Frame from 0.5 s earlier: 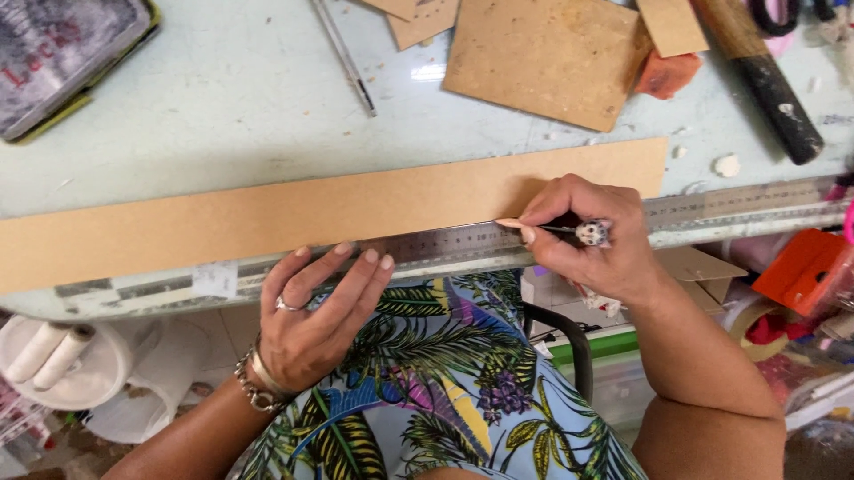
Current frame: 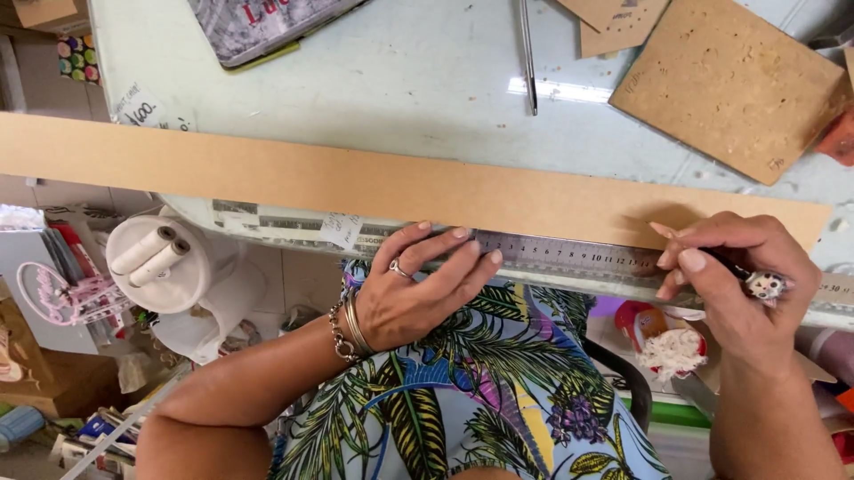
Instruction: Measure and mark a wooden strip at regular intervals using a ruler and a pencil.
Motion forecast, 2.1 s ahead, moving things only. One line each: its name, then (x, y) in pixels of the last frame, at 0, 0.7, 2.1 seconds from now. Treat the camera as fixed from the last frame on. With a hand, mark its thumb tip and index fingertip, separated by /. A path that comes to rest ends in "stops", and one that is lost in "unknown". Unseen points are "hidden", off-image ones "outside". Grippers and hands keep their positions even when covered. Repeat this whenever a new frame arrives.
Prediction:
pen with pink tip and decorative topper: (721, 261) (717, 262) outside
long metal ruler: (647, 264) (637, 265) (740, 277)
left hand: (475, 258)/(497, 255) (486, 259)/(496, 256) (496, 253)/(511, 258)
right hand: (684, 255)/(682, 240) (684, 253)/(684, 238) outside

